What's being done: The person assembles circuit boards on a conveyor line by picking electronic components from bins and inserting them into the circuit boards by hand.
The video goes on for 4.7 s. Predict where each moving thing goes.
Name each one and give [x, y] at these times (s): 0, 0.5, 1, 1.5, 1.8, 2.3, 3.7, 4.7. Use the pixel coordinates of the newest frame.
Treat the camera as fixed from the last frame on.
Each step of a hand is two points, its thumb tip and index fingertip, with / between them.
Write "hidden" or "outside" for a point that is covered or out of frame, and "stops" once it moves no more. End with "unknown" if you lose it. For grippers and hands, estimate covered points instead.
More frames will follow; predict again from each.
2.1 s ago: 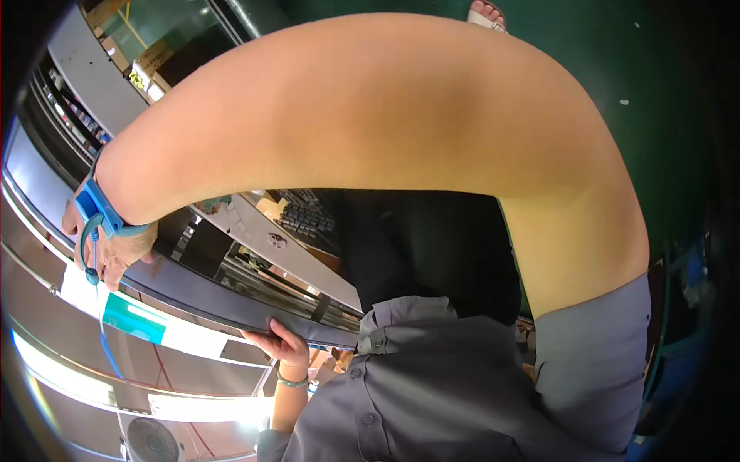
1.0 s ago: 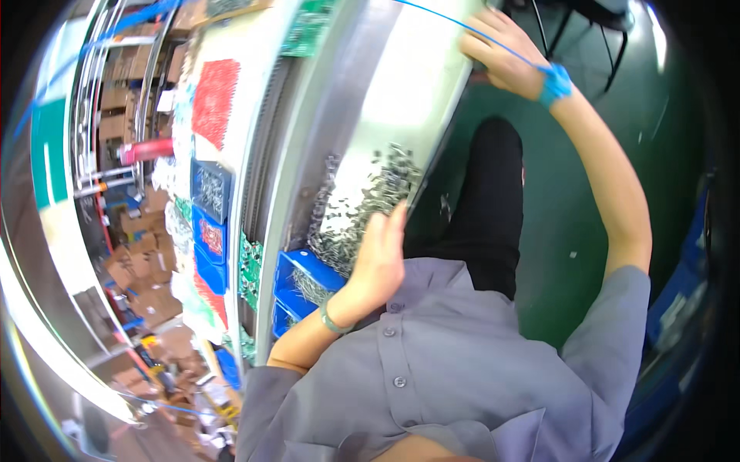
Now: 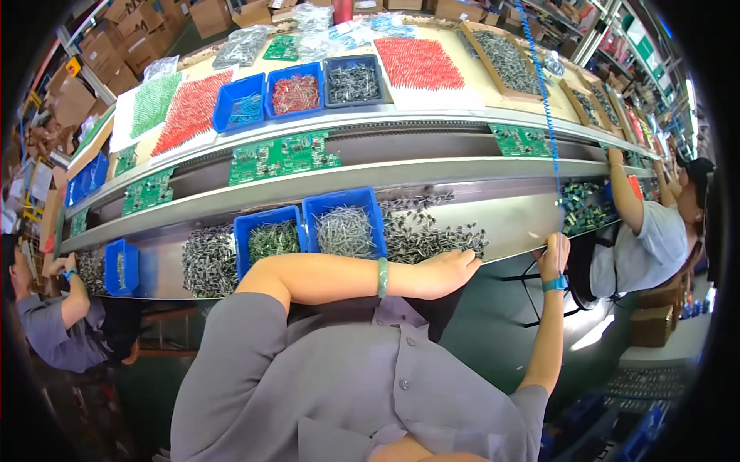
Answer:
left hand: [465, 275]/[471, 265] [459, 278]/[476, 264] [452, 281]/[472, 264] [465, 277]/[477, 260] [469, 274]/[474, 261] [476, 272]/[477, 261] [460, 273]/[464, 265] [430, 232]/[420, 232]
right hand: [536, 247]/[547, 241] [533, 251]/[544, 245] [530, 251]/[543, 243] [538, 249]/[548, 241] [540, 246]/[550, 236] [542, 236]/[556, 226] [540, 250]/[548, 227] [467, 234]/[470, 229]

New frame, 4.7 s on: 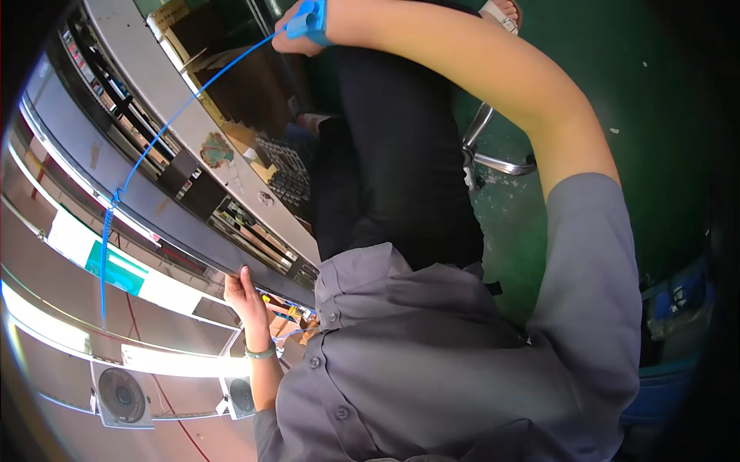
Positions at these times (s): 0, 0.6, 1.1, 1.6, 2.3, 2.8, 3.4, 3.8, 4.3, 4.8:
left hand: [243, 265]/[247, 268] [246, 256]/[247, 259] [243, 256]/[244, 256] [240, 253]/[242, 252] [250, 270]/[253, 276] [272, 289]/[258, 287] [321, 294]/[320, 295] [337, 291]/[331, 293] [331, 296]/[319, 290] [329, 293]/[321, 289]
right hand: [286, 45]/[278, 39] [285, 40]/[286, 36] [281, 39]/[277, 36] [289, 3]/outside [282, 34]/[281, 34] [215, 150]/[204, 150] [225, 271]/[225, 274] [247, 266]/[243, 273] [290, 276]/[285, 275] [292, 283]/[289, 281]

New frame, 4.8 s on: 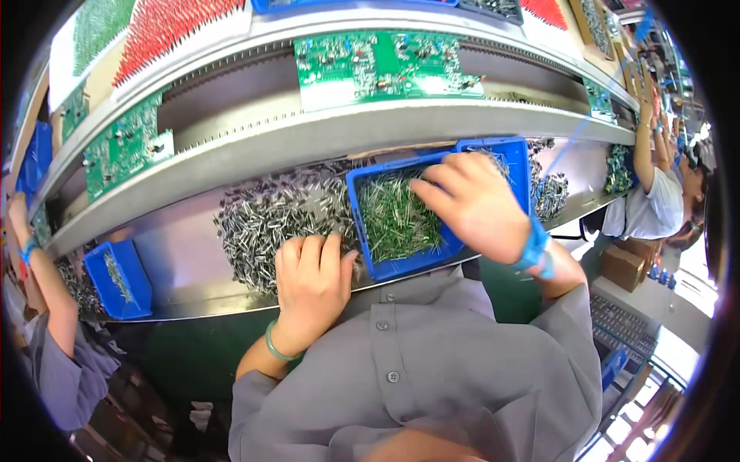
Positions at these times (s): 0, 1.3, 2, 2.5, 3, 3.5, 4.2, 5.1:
left hand: [346, 256]/[336, 234] [389, 239]/[399, 228] [395, 220]/[418, 199] [402, 214]/[417, 199] [385, 187]/[401, 172] [315, 82]/[330, 58] [312, 87]/[334, 58] [396, 85]/[408, 75]
right hand: [439, 204]/[427, 189] [474, 82]/[475, 72] [442, 76]/[440, 68] [440, 74]/[438, 68] [433, 73]/[432, 67] [475, 142]/[476, 129] [477, 226]/[472, 217] [495, 202]/[487, 191]

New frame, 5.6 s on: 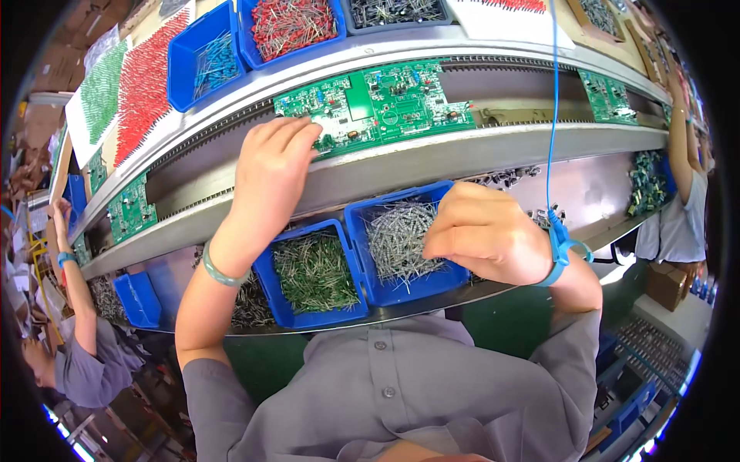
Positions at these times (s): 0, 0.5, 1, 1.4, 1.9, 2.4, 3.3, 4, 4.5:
left hand: [307, 148]/[317, 137] [420, 257]/[420, 247] [427, 263]/[426, 260] [433, 271]/[430, 265] [431, 272]/[449, 262] [363, 207]/[371, 190] [314, 134]/[314, 124] [315, 134]/[315, 130] [320, 139]/[321, 134]
right hand: [438, 252]/[429, 246] [433, 106]/[430, 99] [428, 114]/[424, 104] [426, 115]/[422, 108] [423, 117]/[419, 108] [491, 126]/[485, 110] [422, 226]/[412, 210] [423, 225]/[413, 209] unknown

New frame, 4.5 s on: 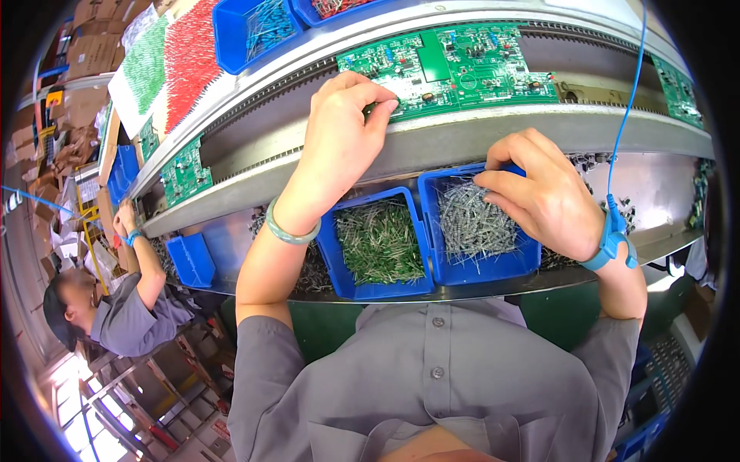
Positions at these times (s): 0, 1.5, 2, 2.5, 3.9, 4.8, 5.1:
green circuit board: [437, 69] [654, 81] hidden [677, 89] stops
green circuit board: [185, 173] [231, 145] [358, 89] stops
left hand: [389, 101]/[389, 96] [180, 156]/[193, 176] [292, 138]/[278, 110] [302, 148]/[277, 121] [207, 96]/[205, 92] [202, 96]/[199, 94] [195, 98]/[193, 97]

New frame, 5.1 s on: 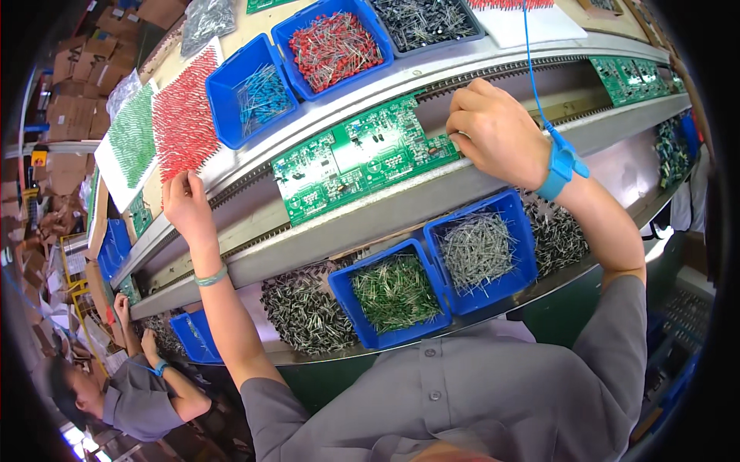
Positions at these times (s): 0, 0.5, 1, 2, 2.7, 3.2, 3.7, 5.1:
left hand: [191, 171]/[188, 171] [347, 177]/[341, 173] [350, 177]/[345, 174] [378, 170]/[376, 168] [305, 135]/[306, 133] [282, 102]/[284, 89] [278, 102]/[277, 89] [275, 85]/[272, 78]
right hand: [461, 133]/[460, 129] [456, 138]/[460, 134] [454, 145]/[461, 136] [319, 94]/[316, 87] [241, 76]/[236, 71] [336, 63]/[328, 59] [425, 96]/[411, 85] [433, 97]/[429, 91]

